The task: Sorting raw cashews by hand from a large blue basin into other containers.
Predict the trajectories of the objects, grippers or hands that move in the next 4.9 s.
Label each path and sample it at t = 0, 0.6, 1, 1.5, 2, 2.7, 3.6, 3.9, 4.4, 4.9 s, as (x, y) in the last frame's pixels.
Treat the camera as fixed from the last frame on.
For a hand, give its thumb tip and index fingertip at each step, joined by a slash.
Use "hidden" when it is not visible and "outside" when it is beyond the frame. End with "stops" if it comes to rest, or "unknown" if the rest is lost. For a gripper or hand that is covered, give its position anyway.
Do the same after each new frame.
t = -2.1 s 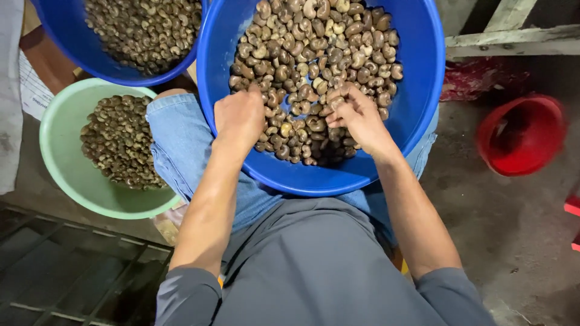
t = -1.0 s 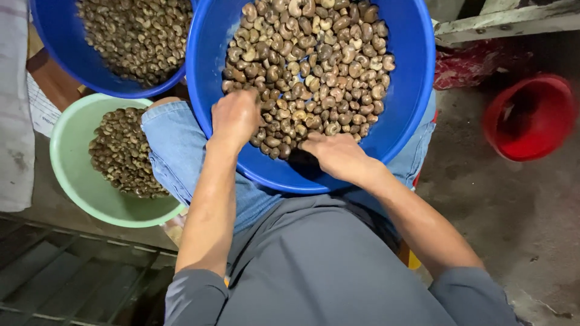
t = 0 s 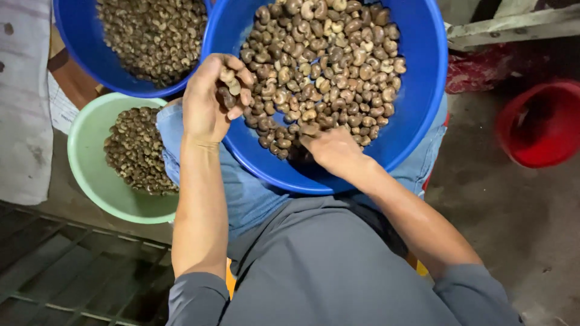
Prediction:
left hand: (215, 64)/(235, 63) (233, 66)/(241, 57) (274, 93)/(275, 96) (255, 105)/(256, 102) (256, 112)/(258, 117) (229, 65)/(246, 72) (271, 94)/(272, 88) (260, 69)/(257, 55) (263, 78)/(262, 73) (276, 96)/(274, 73)
right hand: (314, 146)/(312, 141) (259, 103)/(256, 95) (309, 111)/(306, 101) (367, 82)/(357, 75) (368, 78)/(354, 72) (294, 101)/(293, 76) (306, 99)/(311, 103) (295, 89)/(300, 85) (295, 85)/(287, 60) (302, 74)/(308, 78)

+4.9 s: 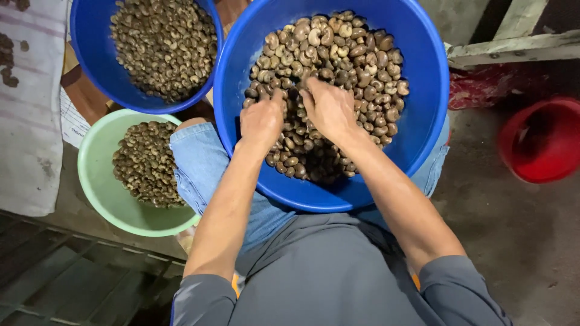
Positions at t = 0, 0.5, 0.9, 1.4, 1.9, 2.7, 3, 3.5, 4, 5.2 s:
handful of raw cashews: hidden hidden (317, 88) (352, 104) (349, 99) (348, 107) hidden hidden hidden hidden
left hand: (278, 113)/(276, 92) (278, 120)/(276, 117) (265, 88)/(251, 78) (273, 84)/(258, 74) (270, 83)/(254, 74) (267, 97)/(260, 89) (270, 97)/(264, 87) (230, 74)/(237, 66) (249, 71)/(262, 64) (275, 85)/(268, 66)
right hand: (303, 94)/(309, 97) (276, 84)/(279, 84) (311, 85)/(309, 87) (353, 92)/(344, 84) (364, 75)/(338, 84) (348, 79)/(344, 100) (326, 88)/(324, 98) (269, 95)/(268, 85) (285, 89)/(287, 78) (323, 86)/(320, 91)

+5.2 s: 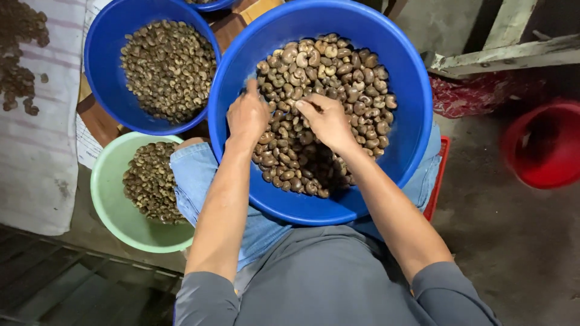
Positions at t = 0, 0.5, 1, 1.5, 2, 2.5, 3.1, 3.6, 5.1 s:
handful of raw cashews: hidden hidden (312, 132) (334, 112) hidden hidden (330, 113) (326, 118) (467, 163)
left hand: (261, 101)/(254, 84) (261, 107)/(261, 92) (261, 89)/(256, 80) (259, 93)/(256, 77) (266, 80)/(272, 82) (243, 68)/(255, 64) (265, 87)/(264, 78) (277, 92)/(273, 76) (337, 149)/(339, 125)
right hand: (303, 101)/(301, 106) (283, 104)/(282, 98) (300, 114)/(300, 114) (338, 89)/(330, 103) (309, 91)/(311, 105) (291, 104)/(290, 76) (335, 89)/(321, 95) (325, 92)/(322, 101) (492, 151)/(467, 143)

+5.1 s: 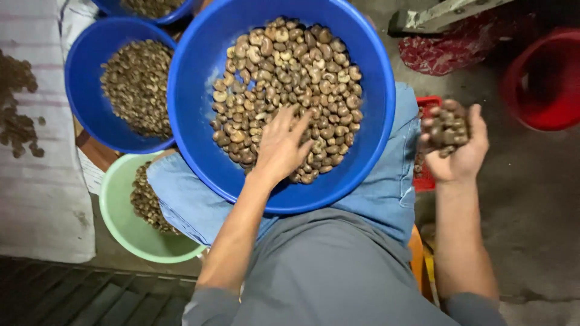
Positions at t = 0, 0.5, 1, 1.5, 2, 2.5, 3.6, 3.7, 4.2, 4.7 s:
handful of raw cashews: (448, 128) (419, 161) hidden hidden hidden hidden hidden hidden hidden hidden
left hand: (310, 139)/(307, 114) (262, 156)/(259, 142) (268, 154)/(269, 138) (298, 157)/(299, 126) (270, 159)/(272, 141) (273, 172)/(267, 167) (312, 149)/(316, 146) (313, 154)/(318, 148) (310, 127)/(320, 118) (305, 154)/(310, 134)
right hand: (472, 109)/(444, 106) (429, 146)/(421, 149) (424, 141)/(427, 141) (331, 112)/(334, 93) (307, 176)/(294, 156) (327, 122)/(322, 115) (343, 114)/(338, 102) (349, 114)/(343, 102) (326, 154)/(326, 146) (326, 134)/(324, 101)

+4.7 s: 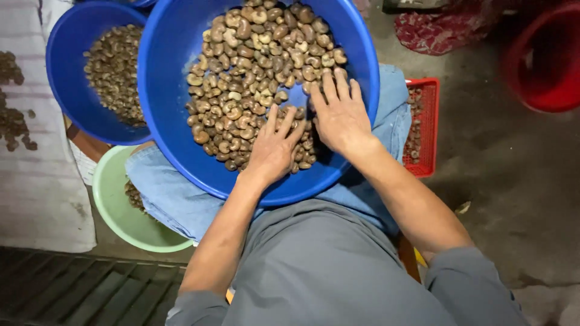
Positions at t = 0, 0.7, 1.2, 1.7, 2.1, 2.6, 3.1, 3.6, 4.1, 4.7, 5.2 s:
left hand: (295, 142)/(301, 121) (281, 132)/(282, 115) (283, 134)/(286, 119) (274, 114)/(272, 101) (267, 114)/(268, 103) (270, 104)/(267, 95) (203, 96)/(216, 91) (248, 117)/(252, 103) (279, 110)/(274, 108) (273, 106)/(280, 98) (260, 100)/(261, 84)
right hand: (318, 121)/(315, 86) (317, 127)/(313, 98) (320, 68)/(322, 66) (314, 128)/(322, 124) (309, 131)/(321, 127) (318, 121)/(322, 120) (322, 80)/(323, 74) (306, 83)/(318, 80) (310, 68)/(304, 78) (300, 122)/(309, 108) (313, 84)/(308, 67)

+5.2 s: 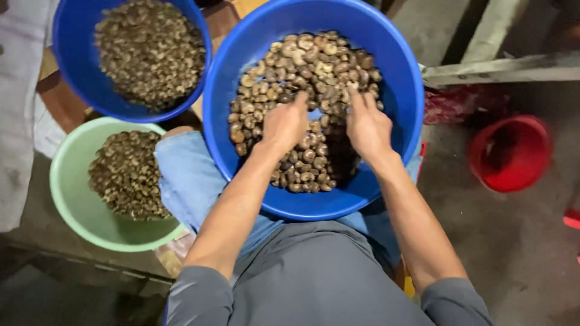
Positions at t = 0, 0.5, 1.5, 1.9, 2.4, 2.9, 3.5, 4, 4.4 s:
handful of raw cashews: hidden hidden hidden (366, 130) hidden hidden (365, 134) (362, 129) (340, 144)
left hand: (302, 112)/(304, 99) (294, 111)/(298, 104) (301, 109)/(302, 104) (314, 98)/(315, 85) (310, 87)/(307, 90) (307, 100)/(306, 104) (328, 110)/(322, 112) (307, 132)/(316, 133) (335, 146)/(341, 135)
right hand: (353, 112)/(353, 97) (337, 118)/(323, 100) (322, 99)/(331, 89) (368, 118)/(355, 110) (345, 87)/(341, 93) (329, 91)/(329, 95) (378, 110)/(365, 117) (378, 112)/(358, 107) (353, 123)/(337, 129)

